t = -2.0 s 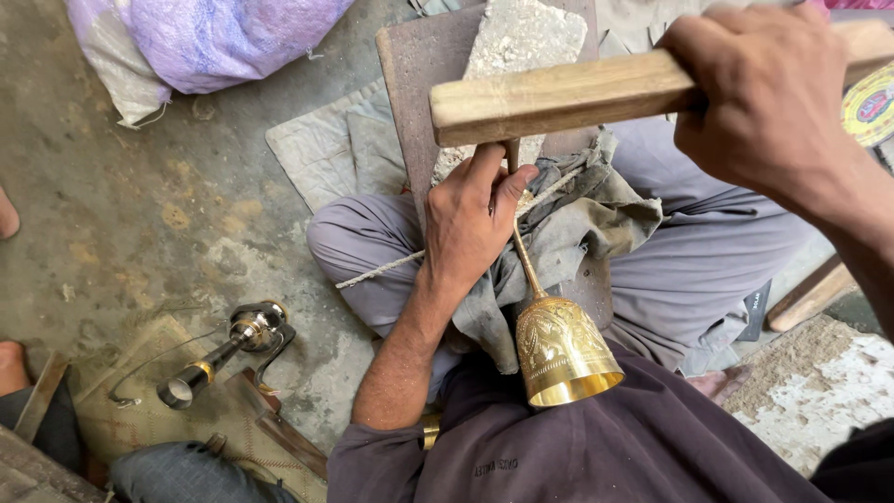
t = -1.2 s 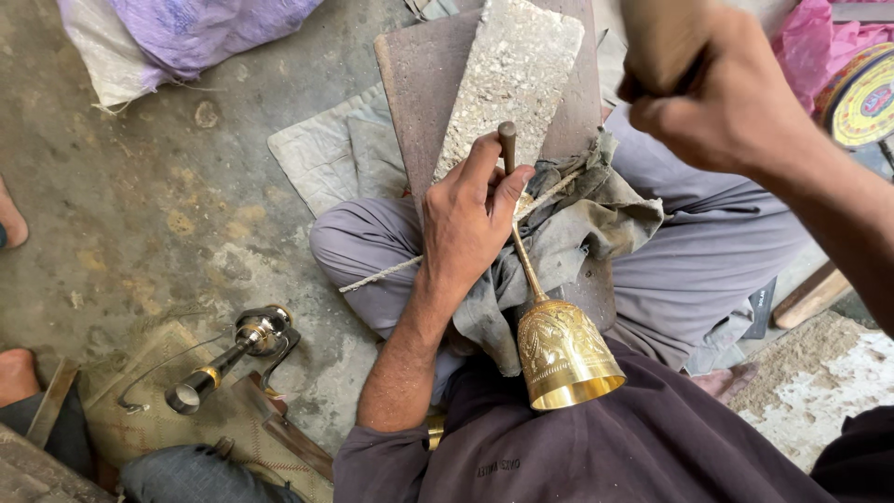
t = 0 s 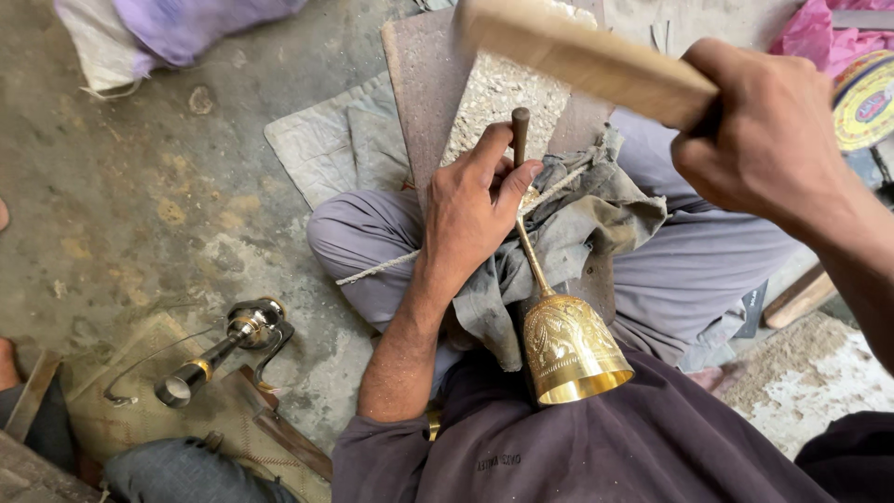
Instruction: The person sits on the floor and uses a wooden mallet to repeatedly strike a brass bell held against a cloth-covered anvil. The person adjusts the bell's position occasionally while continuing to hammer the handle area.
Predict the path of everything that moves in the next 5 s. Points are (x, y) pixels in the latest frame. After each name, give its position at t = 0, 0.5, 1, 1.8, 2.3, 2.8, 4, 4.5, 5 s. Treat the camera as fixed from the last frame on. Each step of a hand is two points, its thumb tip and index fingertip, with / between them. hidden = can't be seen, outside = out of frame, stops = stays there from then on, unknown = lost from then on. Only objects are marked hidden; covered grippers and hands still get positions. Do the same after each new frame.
wooden mallet stick: (615, 70) (619, 74) (591, 81) (611, 126) (687, 261) (818, 109) (663, 52) (762, 18) (745, 43)
small metal chisel: (520, 140) (487, 165) (487, 160) (455, 168) (435, 172) (498, 152) (506, 153) stops
engraved brass bell-shaped goblet: (567, 335) (567, 335) (567, 335) (567, 335) (579, 320) (573, 334) stops
left hand: (536, 167)/(515, 139) (517, 173)/(489, 180) (516, 169)/(489, 175) (515, 167)/(495, 159) (462, 178)/(447, 168) (528, 158)/(499, 135) (529, 164)/(507, 135) (527, 161)/(510, 133) (526, 160)/(508, 141)
right hand: (707, 116)/(702, 90) (725, 110)/(702, 12) (714, 57)/(666, 29) (733, 145)/(725, 88) (634, 348)/(645, 295) (715, 243)/(778, 175) (747, 72)/(732, 25) (704, 73)/(721, 34) (686, 83)/(707, 22)

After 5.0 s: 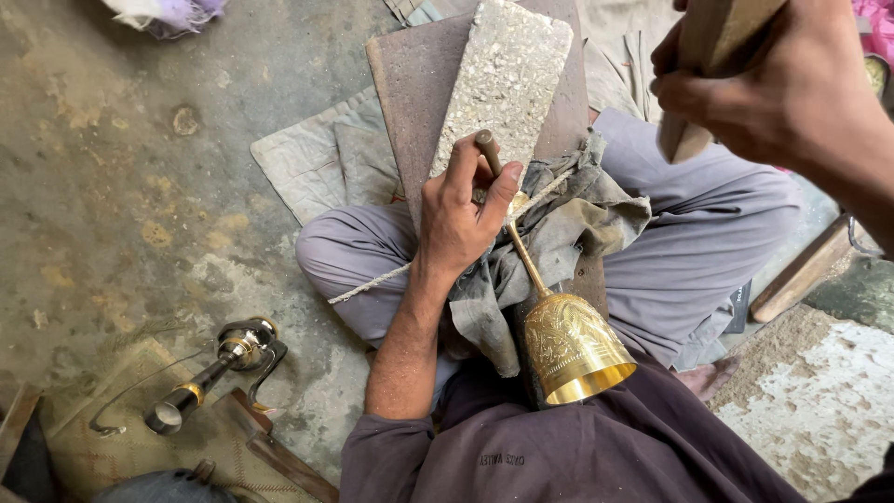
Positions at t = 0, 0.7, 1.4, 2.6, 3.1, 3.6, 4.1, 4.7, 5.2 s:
wooden mallet stick: (715, 49) (690, 35) (642, 95) (600, 119) (589, 70) (586, 109) (582, 108) (681, 264) (655, 221)
small metal chisel: (492, 156) (493, 155) (464, 164) (484, 182) (486, 171) (491, 175) (489, 176) (441, 194) (486, 170)
left hand: (513, 168)/(494, 151) (519, 165)/(498, 154) (490, 172)/(472, 149) (516, 177)/(495, 172) (511, 173)/(490, 158) (515, 172)/(500, 167) (510, 175)/(493, 155) (465, 192)/(444, 185) (511, 182)/(485, 136)
right hand: (662, 88)/(678, 31) (702, 85)/(691, 33) (733, 132)/(732, 57) (740, 110)/(675, 51) (731, 115)/(658, 68) (705, 89)/(670, 41) (731, 102)/(685, 47) (668, 358)/(677, 279) (663, 356)/(669, 262)

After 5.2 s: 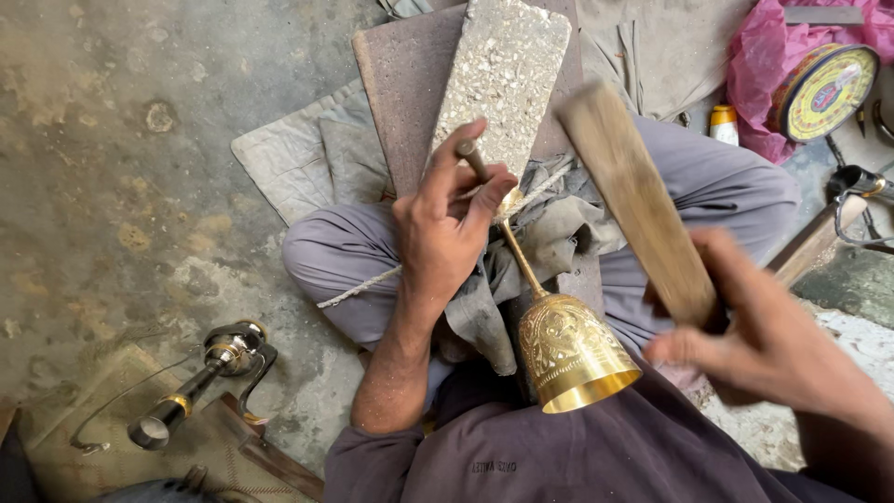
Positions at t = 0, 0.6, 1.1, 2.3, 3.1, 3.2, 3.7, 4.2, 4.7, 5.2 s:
wooden mallet stick: (650, 217) (659, 114) (759, 59) (611, 100) (630, 106) (647, 66) (661, 98) (645, 73) (666, 47) (749, 47)
small metal chisel: (479, 168) (501, 166) (493, 164) (495, 166) (502, 158) (503, 155) (488, 161) stops
left hand: (505, 179)/(478, 132) (524, 179)/(504, 142) (514, 176)/(493, 141) (515, 174)/(497, 137) (522, 172)/(506, 140) (522, 172)/(503, 139) (511, 163)/(495, 137) (514, 169)/(489, 154) (518, 168)/(490, 152) (514, 174)/(484, 155)
right hand: (658, 353)/(663, 257) (734, 112)/(728, 87) (701, 97)/(695, 83) (693, 104)/(687, 77) (737, 124)/(690, 69) (736, 116)/(692, 52) (752, 117)/(707, 56) (762, 108)/(720, 47) (773, 88)/(731, 27) (792, 82)/(737, 25)

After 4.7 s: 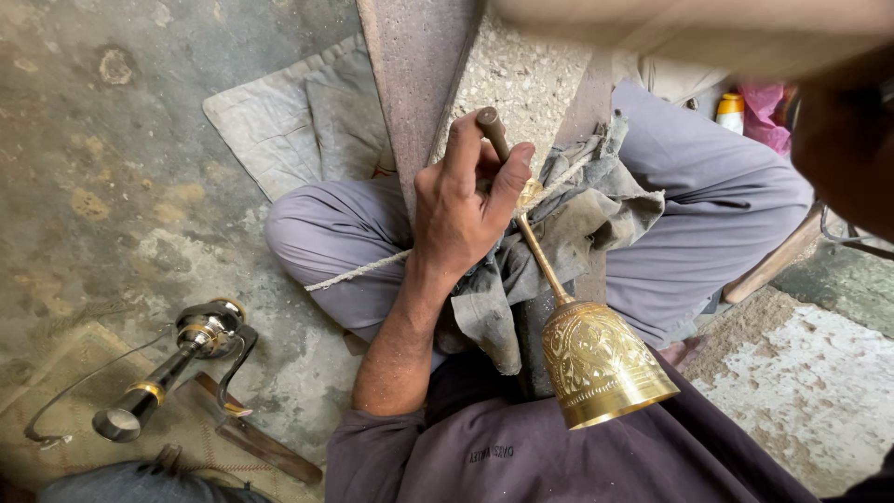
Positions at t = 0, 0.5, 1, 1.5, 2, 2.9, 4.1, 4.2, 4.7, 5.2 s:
wooden mallet stick: (698, 28) (786, 35) (640, 63) (659, 78) (712, 26) (623, 107) (591, 90) (568, 96) (721, 164) (684, 200)
small metal chisel: (496, 137) (493, 141) (495, 141) (511, 128) (508, 134) (506, 151) (491, 146) (469, 158) (371, 216) (364, 217)
left hand: (526, 150)/(496, 131) (521, 157)/(490, 134) (527, 155)/(493, 147) (538, 140)/(517, 110) (539, 144)/(511, 126) (529, 145)/(509, 129) (514, 148)/(498, 143) (513, 150)/(500, 137) (392, 209)/(373, 203) (378, 217)/(353, 195)
right hand: (805, 83)/(774, 12) (823, 77)/(778, 10) (779, 103)/(756, 29) (783, 100)/(782, 59) (836, 91)/outside (788, 131)/(778, 38) (727, 86)/(725, 33) (715, 75)/(706, 18) (682, 226)/(726, 206) (551, 336)/(610, 279)

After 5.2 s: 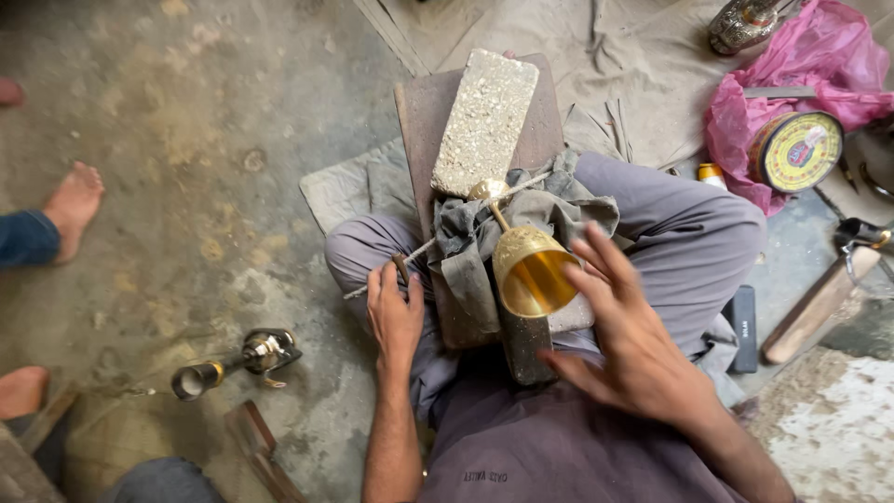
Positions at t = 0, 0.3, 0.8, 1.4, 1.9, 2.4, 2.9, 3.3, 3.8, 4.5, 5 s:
wooden mallet stick: (680, 246) (653, 262) (599, 293) (681, 323) (767, 139) (591, 130) (638, 94) (618, 91) (581, 140) (618, 91) (577, 132)
small metal chisel: (404, 271) (363, 317) (350, 329) (477, 194) (484, 195) (486, 199) (486, 196) (483, 195) (482, 194) (476, 204) (483, 200)
left hand: (414, 271)/(397, 254) (373, 316)/(359, 304) (372, 325)/(361, 322) (500, 200)/(480, 187) (505, 205)/(490, 190) stops
right hand: (548, 346)/(571, 259) (501, 296)/(555, 232) (583, 319)/(644, 248) (713, 356)/(708, 328) (707, 185)/(731, 156) (678, 122)/(648, 87) (683, 145)/(662, 77) (700, 137)/(656, 88) (696, 150)/(670, 118) (677, 122)/(663, 66) (680, 115)/(635, 80)

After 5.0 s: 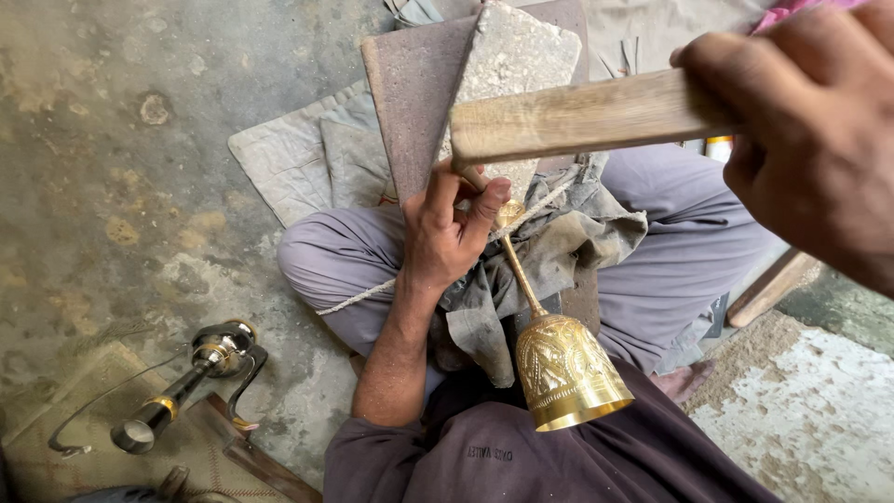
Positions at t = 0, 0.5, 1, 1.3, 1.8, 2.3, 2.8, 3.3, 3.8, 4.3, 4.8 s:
wooden mallet stick: (608, 115) (604, 91) (620, 25) (699, 32) (586, 62) (653, 162) (666, 301) (700, 222) (766, 122) (670, 148) (681, 130)
small metal chisel: (474, 177) (472, 173) (472, 169) (473, 166) (475, 166) (420, 165) (400, 183) (486, 166) (545, 170) (542, 164) (517, 159)
left hand: (504, 184)/(484, 173) (497, 180)/(480, 164) (498, 180)/(483, 160) (499, 179)/(485, 161) (502, 178)/(484, 163) (440, 159)/(434, 151) (433, 183)/(417, 174) (512, 188)/(494, 135) (551, 200)/(544, 160) (550, 196)/(547, 159) (537, 188)/(521, 149)
right hand: (741, 106)/(702, 57) (707, 98)/(704, 73) (686, 87)/(691, 55) (695, 86)/(681, 42) (683, 81)/(677, 62) (657, 314)/(680, 235) (607, 393)/(618, 374) (641, 338)/(668, 265) (691, 185)/(717, 142) (705, 176)/(711, 145) (726, 168)/(730, 129)

